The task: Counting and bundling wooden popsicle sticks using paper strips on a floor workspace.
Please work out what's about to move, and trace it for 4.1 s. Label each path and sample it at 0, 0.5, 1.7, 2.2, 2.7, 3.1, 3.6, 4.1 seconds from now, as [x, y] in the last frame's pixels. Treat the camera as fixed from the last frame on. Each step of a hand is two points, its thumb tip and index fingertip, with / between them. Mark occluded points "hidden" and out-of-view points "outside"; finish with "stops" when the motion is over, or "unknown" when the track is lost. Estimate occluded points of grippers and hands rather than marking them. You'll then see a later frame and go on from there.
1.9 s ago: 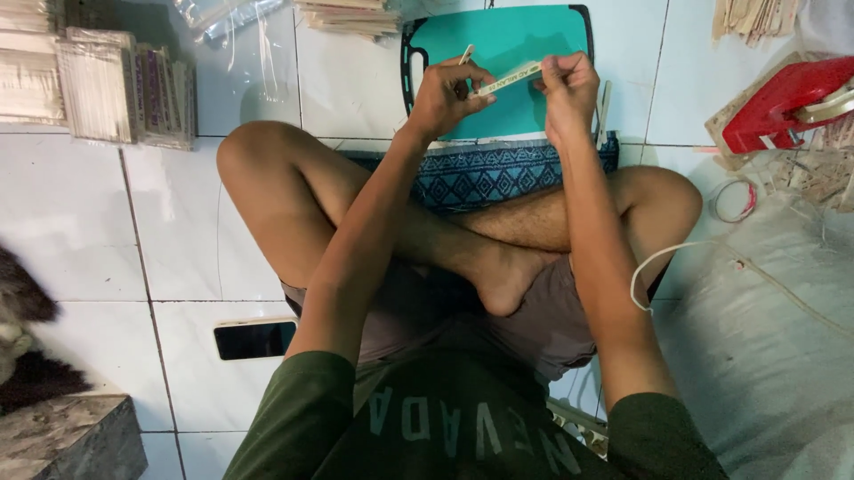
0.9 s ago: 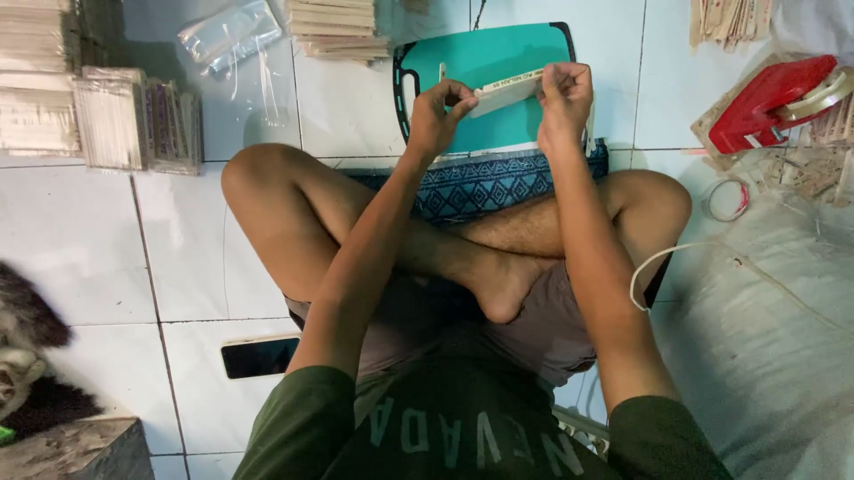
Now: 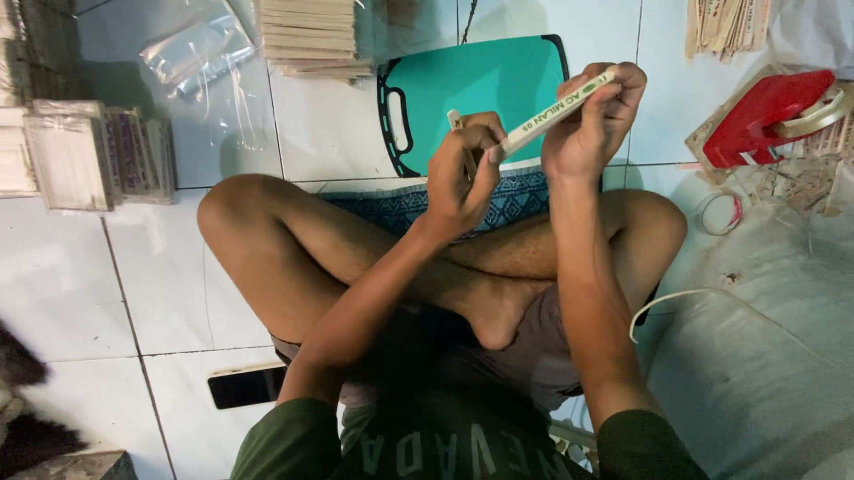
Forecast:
clear plastic pack of popsicle sticks: [554, 115] [542, 124] [462, 149] [457, 135] [459, 131] [459, 129] [459, 133] [457, 125]
single wooden popsicle stick: [456, 124] [448, 102] [525, 144] [524, 141] [499, 153] [496, 164] [490, 159] [510, 149]
left hand: [498, 150]/[494, 146] [482, 140]/[485, 111] [481, 161]/[473, 121] [459, 164]/[472, 111] [463, 157]/[477, 111] [460, 153]/[475, 110] [456, 156]/[476, 116] [480, 145]/[470, 102]
right hand: [607, 96]/[613, 76] [599, 90]/[598, 92] [551, 142]/[547, 137] [552, 144]/[540, 141] [523, 154]/[510, 150] [509, 166]/[499, 160] [517, 162]/[503, 160] [533, 149]/[533, 143]

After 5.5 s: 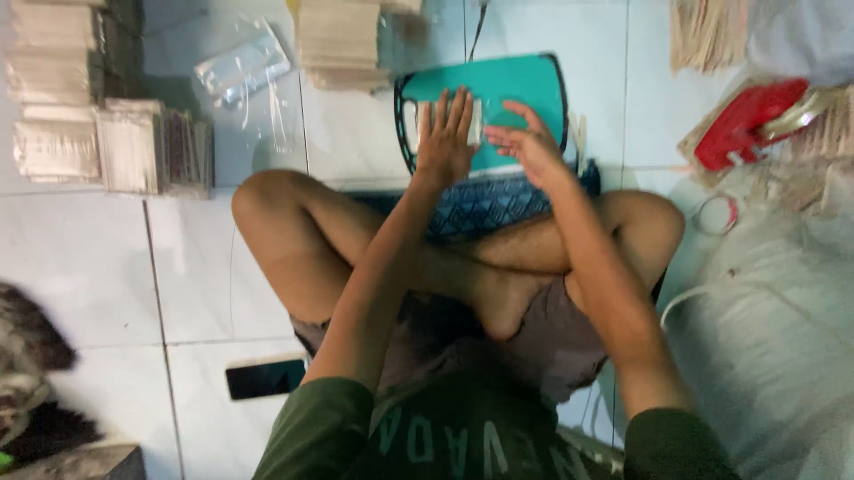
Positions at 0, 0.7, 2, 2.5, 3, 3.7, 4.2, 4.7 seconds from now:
clear plastic pack of popsicle sticks: [451, 124] [447, 126] [468, 143] [470, 157] [473, 129] [455, 140] [471, 137] [474, 120]
loose wooden popsicle sticks: [578, 144] [578, 144] [578, 144] [578, 144] [578, 144] [502, 147] [535, 133] [516, 129]
left hand: [479, 144]/[466, 96] [476, 152]/[473, 101] [487, 169]/[464, 119] [462, 111]/[469, 121] [486, 165]/[462, 100] [501, 138]/[486, 103] [486, 138]/[472, 102] [474, 129]/[473, 96]
right hand: [502, 133]/[502, 103] [492, 117]/[497, 89] [484, 159]/[488, 134] [495, 129]/[502, 143] [523, 114]/[514, 129] [511, 157]/[511, 155] [539, 140]/[539, 139] [516, 134]/[518, 134]

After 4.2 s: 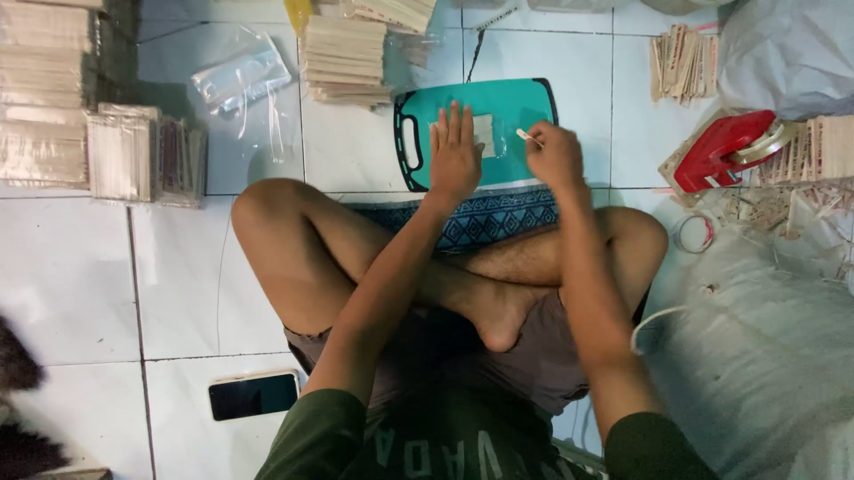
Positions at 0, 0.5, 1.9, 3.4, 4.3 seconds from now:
clear plastic pack of popsicle sticks: [466, 137] [468, 123] [473, 115] stops
loose wooden popsicle sticks: [526, 136] [508, 131] [505, 139] [496, 140] [494, 139]
left hand: [479, 140]/[468, 105] [468, 131]/[468, 100] [477, 132]/[475, 92] [476, 136]/[479, 95] [475, 139]/[473, 136]
right hand: [529, 143]/[529, 142] [508, 137]/[509, 137] [494, 137]/[496, 135] [494, 142]/[495, 143] [497, 144]/[498, 142]

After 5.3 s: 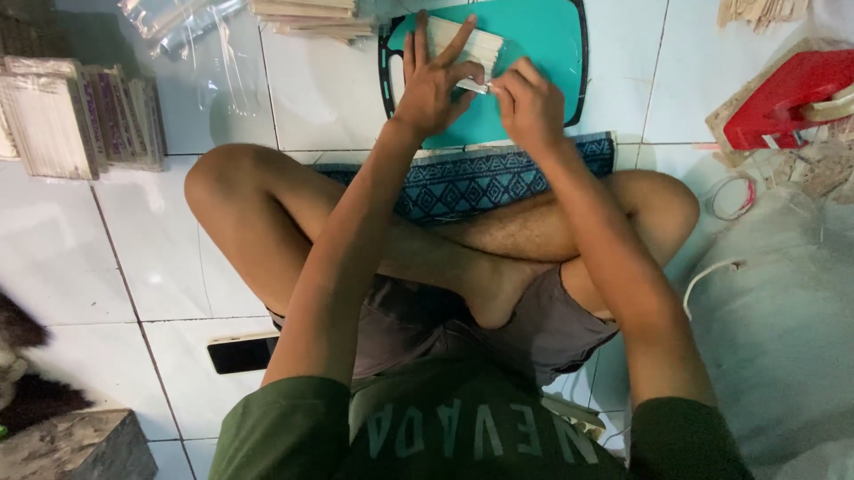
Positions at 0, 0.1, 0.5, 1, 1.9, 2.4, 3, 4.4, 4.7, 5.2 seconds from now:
clear plastic pack of popsicle sticks: [466, 51] [466, 49] [458, 49] [461, 36] outside [510, 55] [493, 68] [484, 69] [497, 85] [503, 81]
loose wooden popsicle sticks: [480, 88] [482, 86] [499, 85] [503, 79] [515, 63] hidden hidden hidden hidden hidden
left hand: [465, 92]/[473, 81] [470, 89]/[476, 79] [469, 86]/[484, 33] [475, 79]/[491, 22] [475, 43]/[437, 35] [505, 73]/[490, 70] [494, 78]/[497, 67] [481, 89]/[485, 78] [486, 99]/[481, 96] [488, 93]/[478, 94]
right hand: [496, 84]/[497, 88] [501, 83]/[500, 84] [524, 97]/[512, 88] [525, 94]/[526, 90] [523, 76]/[527, 86] outside outside outside outside outside

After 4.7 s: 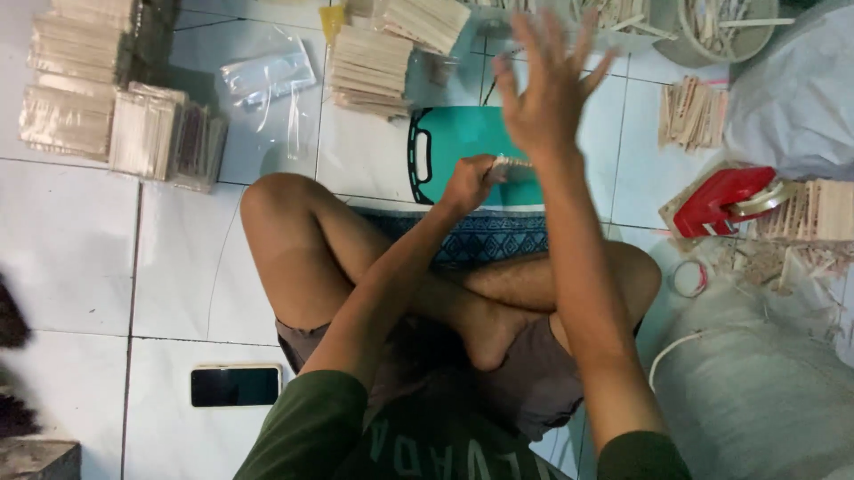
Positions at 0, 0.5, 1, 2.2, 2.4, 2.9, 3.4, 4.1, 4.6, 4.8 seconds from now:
clear plastic pack of popsicle sticks: [511, 168] [516, 166] [499, 159] [497, 183] [509, 183] [517, 183] [516, 151] [506, 154] [517, 150] [518, 148]
left hand: [502, 178]/[497, 175] [502, 174]/[495, 174] [496, 178]/[496, 157] [508, 158]/[483, 128] [504, 145]/[484, 139] [516, 152]/[516, 140] [500, 139]/[504, 134] [492, 140]/[504, 137] [495, 134]/[507, 147] [508, 133]/[491, 143]
right hand: [495, 61]/[514, 16] [518, 38]/outside [544, 93]/[550, 72] [527, 168]/[543, 161] [537, 172]/[555, 171] [544, 174]/[554, 161] [540, 154]/[537, 148] [528, 154]/[522, 147] [543, 148]/[529, 149] [548, 149]/[529, 150]

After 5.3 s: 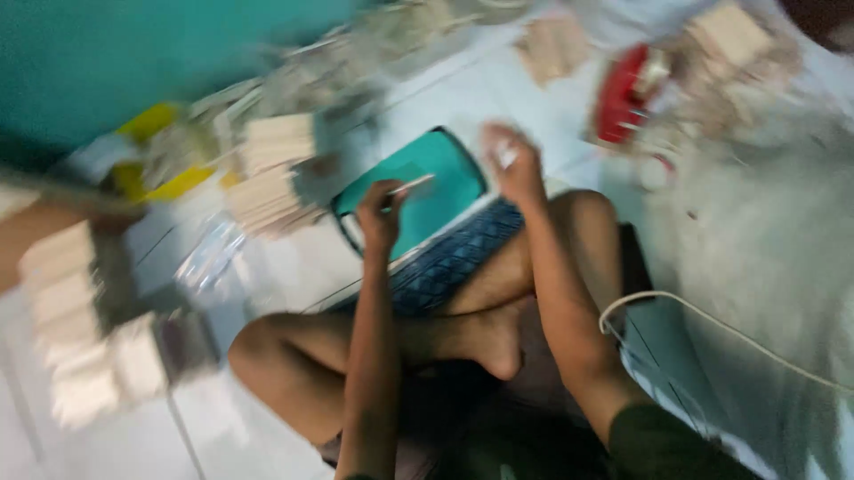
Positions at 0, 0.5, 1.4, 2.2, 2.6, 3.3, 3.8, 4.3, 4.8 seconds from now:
clear plastic pack of popsicle sticks: [414, 187] [417, 191] [421, 186] [425, 177] [426, 176] [420, 174] [419, 174] [415, 196] [396, 199]
left hand: [408, 191]/[404, 187] [411, 192]/[408, 190] [417, 194]/[410, 200] [416, 182]/[411, 168] [414, 181]/[419, 180] [407, 182]/[416, 170] [407, 182]/[412, 173] [395, 187]/[390, 174] [386, 199]/[370, 179]
right hand: [493, 147]/[492, 138] [628, 118]/[630, 125] [608, 151]/[606, 159] [433, 177]/[430, 182] [434, 182]/[430, 188] [427, 182]/[426, 185] [426, 177]/[425, 186] [413, 189]/[426, 183] [410, 213]/[410, 201]

